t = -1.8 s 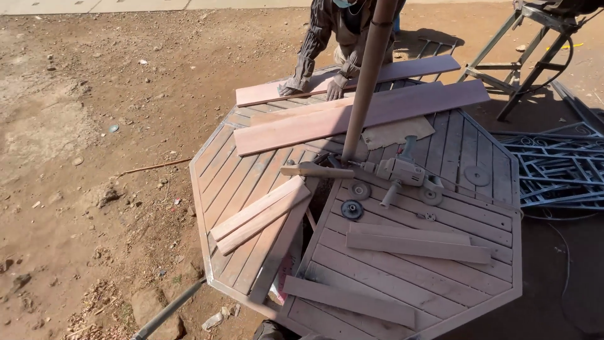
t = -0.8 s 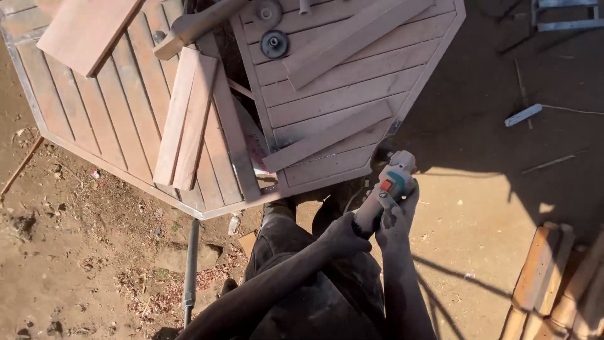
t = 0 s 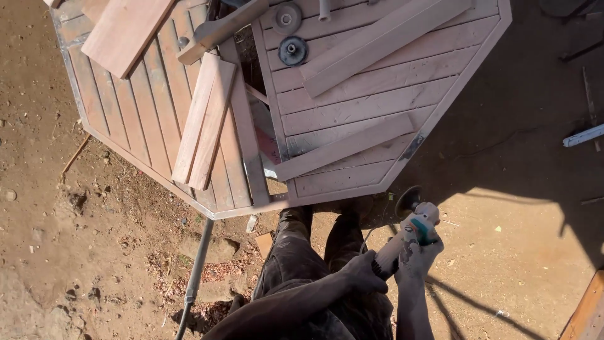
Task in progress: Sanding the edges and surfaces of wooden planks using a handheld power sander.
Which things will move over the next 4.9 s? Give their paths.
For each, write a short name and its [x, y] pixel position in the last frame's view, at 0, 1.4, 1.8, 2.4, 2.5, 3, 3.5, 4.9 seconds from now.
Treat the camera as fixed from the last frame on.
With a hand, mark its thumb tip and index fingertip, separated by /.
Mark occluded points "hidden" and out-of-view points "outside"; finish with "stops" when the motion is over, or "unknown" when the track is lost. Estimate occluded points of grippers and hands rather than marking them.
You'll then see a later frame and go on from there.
handheld power sander: [415, 228] [393, 170] [388, 159] [401, 151] [415, 147] [379, 157] [360, 161] [398, 186]
left hand: [384, 289]/[375, 268] [299, 171]/[282, 175] [295, 176]/[277, 177] [291, 180]/[273, 181] [291, 181]/[273, 181] [292, 181]/[273, 180] [292, 180]/[272, 180] [308, 154]/[304, 175]
right hand: [406, 228]/[417, 224] [377, 174]/[407, 168] [377, 168]/[403, 158] [389, 161]/[418, 152] [399, 157]/[428, 151] [370, 169]/[399, 155] [360, 175]/[380, 159] [383, 194]/[412, 188]

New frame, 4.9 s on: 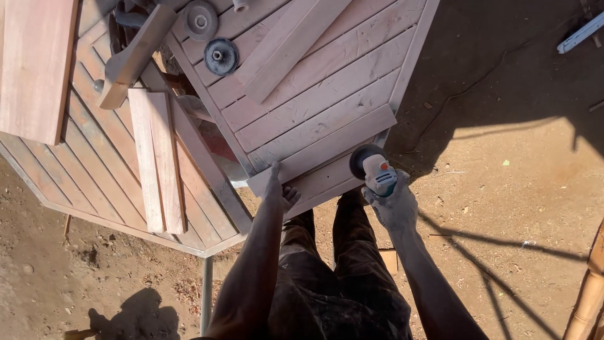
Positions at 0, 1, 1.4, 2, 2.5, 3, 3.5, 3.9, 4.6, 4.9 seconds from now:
handheld power sander: [377, 176] [388, 138] [357, 154] [335, 156] [349, 152] [391, 133] [318, 161] [425, 130] [304, 168] [408, 129]
left hand: [276, 165]/[282, 184] [269, 185]/[259, 186] [266, 184]/[255, 185] [268, 184]/[257, 186] [266, 183]/[255, 186] [266, 183]/[254, 185] [264, 187]/[257, 185] stops
right hand: [364, 190]/[394, 173] [375, 155]/[405, 140] [351, 170]/[379, 151] [343, 172]/[360, 150] [347, 160]/[369, 146] [375, 148]/[408, 137] [320, 182]/[335, 157] [382, 153]/[409, 133] [302, 175]/[325, 158] [390, 145]/[423, 136]

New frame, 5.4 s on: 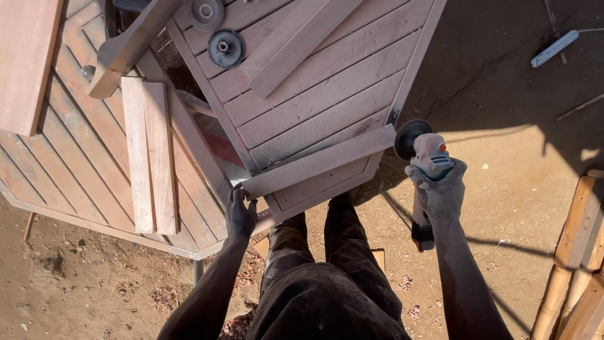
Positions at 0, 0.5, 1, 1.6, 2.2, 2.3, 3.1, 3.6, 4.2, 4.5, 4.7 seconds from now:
handheld power sander: [429, 158] [354, 170] [405, 148] [399, 155] [298, 182] [319, 175] [451, 193] [389, 180] [348, 169] [399, 151] [352, 167]
short narrow wooden plank: [319, 161] [320, 164] [323, 164] [320, 166] [323, 163] [323, 164] [336, 151] [318, 168] stops
left hand: [254, 199]/[246, 193] [269, 186]/[253, 190] [271, 186]/[257, 192] [269, 187]/[257, 192] [245, 187]/[250, 191] [256, 190]/[254, 189] [348, 157]/[336, 132] [291, 160]/[298, 182] [273, 187]/[247, 192] stops
right hand: [411, 167]/[445, 160] [356, 173]/[371, 168] [384, 161]/[416, 151] [381, 168]/[412, 157] [297, 199]/[314, 177] [313, 190]/[336, 171] [431, 198]/[466, 196] [373, 192]/[405, 179] [343, 177]/[368, 165] [379, 163]/[411, 154] [349, 178]/[373, 162]

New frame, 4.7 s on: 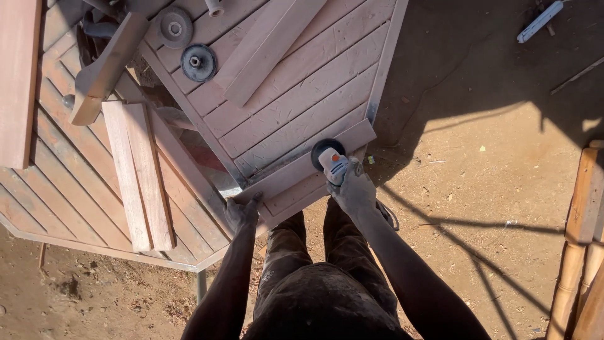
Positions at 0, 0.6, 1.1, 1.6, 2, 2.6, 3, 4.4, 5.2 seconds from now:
handheld power sander: [334, 165] [399, 153] [378, 183] [352, 184] [369, 196] [362, 171] [327, 176] [326, 177] [450, 187]
short narrow wooden plank: [305, 165] [301, 167] [153, 176] [124, 183] stops
longer narrow wooden plank: [280, 42] [280, 42] [280, 42] [280, 42] [275, 18] [311, 165] [321, 160] [330, 163] [336, 163]
left hand: [260, 193]/[238, 201] [256, 196]/[244, 203] [137, 255]/[140, 260] [157, 190]/[136, 197] [259, 99]/[243, 73] [270, 207]/[259, 190] [268, 200]/[244, 202] [267, 199]/[252, 205] [350, 171]/[344, 143]
right hand: [332, 177]/[355, 159] [383, 164]/[417, 156] [366, 195]/[395, 185] [334, 193]/[368, 184] [353, 208]/[378, 195] [348, 190]/[381, 178] [334, 185]/[364, 177] [322, 196]/[343, 171] [427, 186]/[457, 186]

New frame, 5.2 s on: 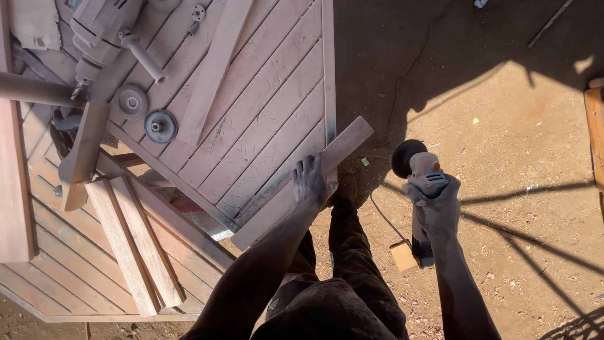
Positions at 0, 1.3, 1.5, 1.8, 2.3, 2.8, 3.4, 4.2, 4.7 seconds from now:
handheld power sander: [426, 178] [300, 191] [336, 151] [322, 163] [338, 140] [365, 124] [343, 163] [286, 166] [323, 106]
longer narrow wooden plank: [302, 184] [284, 187] [281, 189] [285, 185] [283, 186] [289, 180] [263, 190] [273, 166] [272, 167]
left hand: [329, 184]/[316, 158] [247, 232]/[225, 247] [245, 232]/[228, 244] [248, 229]/[233, 242] [245, 231]/[230, 243] [244, 233]/[233, 239] [228, 248]/[228, 259] [247, 232]/[239, 241] [248, 231]/[239, 238]
right hand: [401, 183]/[434, 174] [301, 207]/[316, 179] [328, 171]/[351, 146] [321, 181]/[337, 155] [338, 160]/[356, 135] [359, 142]/[384, 122] [333, 182]/[359, 159] [297, 166]/[319, 141] [323, 125]/[344, 95]

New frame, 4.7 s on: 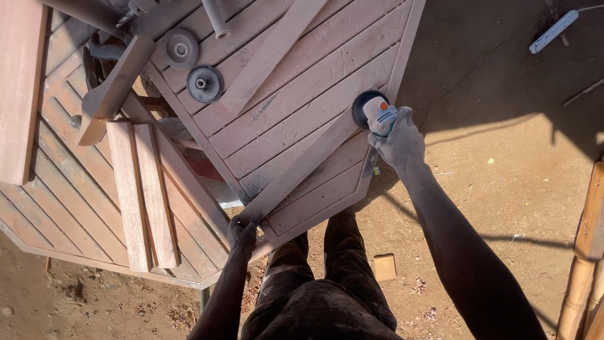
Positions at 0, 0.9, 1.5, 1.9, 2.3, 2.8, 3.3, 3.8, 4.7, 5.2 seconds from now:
handheld power sander: [379, 116] [310, 176] [356, 135] [330, 144] [427, 140] [428, 222] [366, 195] [310, 196] [354, 166] [426, 194]
longer narrow wooden plank: [308, 161] [312, 159] [311, 159] [312, 158] [313, 156] [319, 133] [300, 182] [305, 183] stops
left hand: [259, 215]/[248, 220] [260, 216]/[247, 218] [259, 216]/[247, 218] [258, 216]/[247, 219] [270, 207]/[236, 201] [331, 139]/[311, 117] [268, 186]/[273, 203] [256, 209]/[245, 228] [258, 213]/[256, 224] [288, 220]/[254, 199]
right hand: [374, 135]/[404, 112] [313, 194]/[327, 163] [354, 135]/[378, 130] [331, 165]/[352, 135] [411, 154]/[443, 144] [407, 232]/[443, 223] [353, 211]/[385, 194] [309, 213]/[327, 185] [351, 183]/[375, 161] [413, 193]/[420, 195]

